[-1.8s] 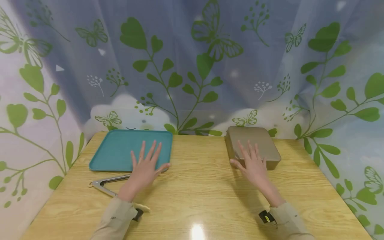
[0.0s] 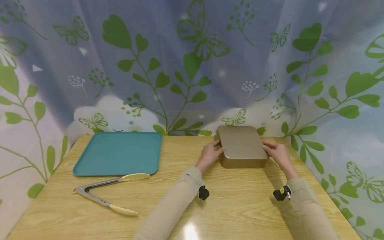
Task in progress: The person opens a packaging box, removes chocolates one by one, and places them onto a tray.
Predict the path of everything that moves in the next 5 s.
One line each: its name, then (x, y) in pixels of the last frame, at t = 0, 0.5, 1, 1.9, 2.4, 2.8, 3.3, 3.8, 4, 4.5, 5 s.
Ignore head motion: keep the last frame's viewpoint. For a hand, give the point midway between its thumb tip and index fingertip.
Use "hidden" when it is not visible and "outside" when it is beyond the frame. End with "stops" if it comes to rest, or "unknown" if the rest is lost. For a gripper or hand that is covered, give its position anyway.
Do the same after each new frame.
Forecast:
gold square tin box with dividers: (243, 163) (240, 165) (228, 168) (202, 174) (189, 177) (181, 180) (177, 187) (176, 193) (175, 194) (174, 189) (174, 189)
gold square tin lid: (242, 142) (239, 143) (229, 145) (208, 148) (197, 150) (191, 152) (188, 156) (187, 161) stops
left hand: (220, 143) (217, 143) (207, 145) (187, 148) (176, 149) (168, 151) (165, 156) (163, 161) (163, 161) (163, 158) (163, 157)
right hand: (259, 142) (256, 144) (247, 146) (228, 148) (218, 150) (212, 153) (210, 158) (210, 162) (211, 163) (213, 154) (211, 155)

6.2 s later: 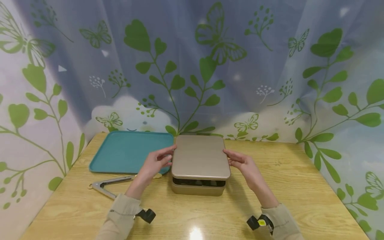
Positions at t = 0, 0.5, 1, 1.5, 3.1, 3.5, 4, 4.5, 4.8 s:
gold square tin lid: (200, 156) (201, 152) (202, 145) (201, 159) (260, 162) (264, 171) (262, 177) stops
left hand: (175, 149) (175, 145) (174, 145) (176, 151) (234, 155) (235, 168) unknown
right hand: (225, 153) (227, 150) (229, 149) (226, 151) (278, 159) (281, 166) (278, 171) (277, 166) (262, 156)

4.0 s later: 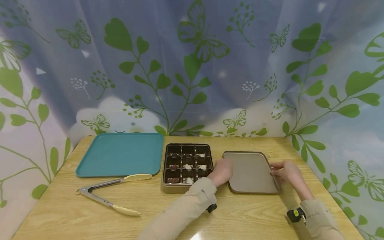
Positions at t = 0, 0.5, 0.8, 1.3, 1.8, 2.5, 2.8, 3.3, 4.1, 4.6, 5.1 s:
metal tongs with yellow tips: (112, 192) (112, 192) (112, 192) (112, 192) (112, 192) (112, 192) (103, 195) (104, 195) (110, 174) (122, 152) (146, 130)
right hand: (267, 166) (266, 161) (251, 151) (218, 155) (207, 161) unknown

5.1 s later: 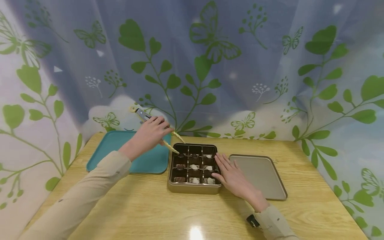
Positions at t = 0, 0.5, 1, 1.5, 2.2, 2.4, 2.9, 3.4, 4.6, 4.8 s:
metal tongs with yellow tips: (157, 129) (174, 126) (180, 130) (166, 127) (141, 132) (126, 134) (92, 134) (89, 133) (110, 140) (118, 139)
dark oval chocolate: hidden hidden hidden (183, 151) (175, 141) (162, 136) (127, 133) (120, 137) hidden hidden
left hand: (171, 137) (180, 133) (183, 137) (176, 137) (158, 134) (145, 132) (113, 132) (110, 135) (131, 137) (140, 136)

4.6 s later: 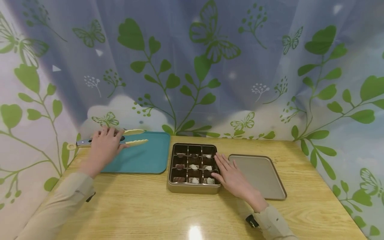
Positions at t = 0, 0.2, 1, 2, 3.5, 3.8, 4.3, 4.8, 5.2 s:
metal tongs with yellow tips: (110, 140) (118, 139) (169, 131) (189, 132) (154, 129) (128, 128) (104, 128) (104, 131) (105, 132)
dark heart-shaped chocolate: hidden hidden hidden hidden (186, 137) (163, 133) (138, 133) (135, 137) (135, 138)
left hand: (130, 137) (139, 136) (183, 135) (193, 141) (170, 130) (147, 128) (124, 128) (124, 130) (125, 132)

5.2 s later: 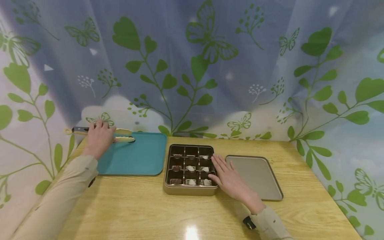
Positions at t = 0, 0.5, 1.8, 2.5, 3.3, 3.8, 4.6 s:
metal tongs with yellow tips: (100, 133) (107, 134) (180, 126) (197, 133) (197, 135) (185, 134) (156, 129)
white chocolate: (205, 157) (205, 157) (205, 157) (205, 157) (206, 156) (208, 150) (187, 138)
left hand: (121, 133) (128, 132) (193, 132) (201, 136) (202, 141) (196, 138) (172, 131)

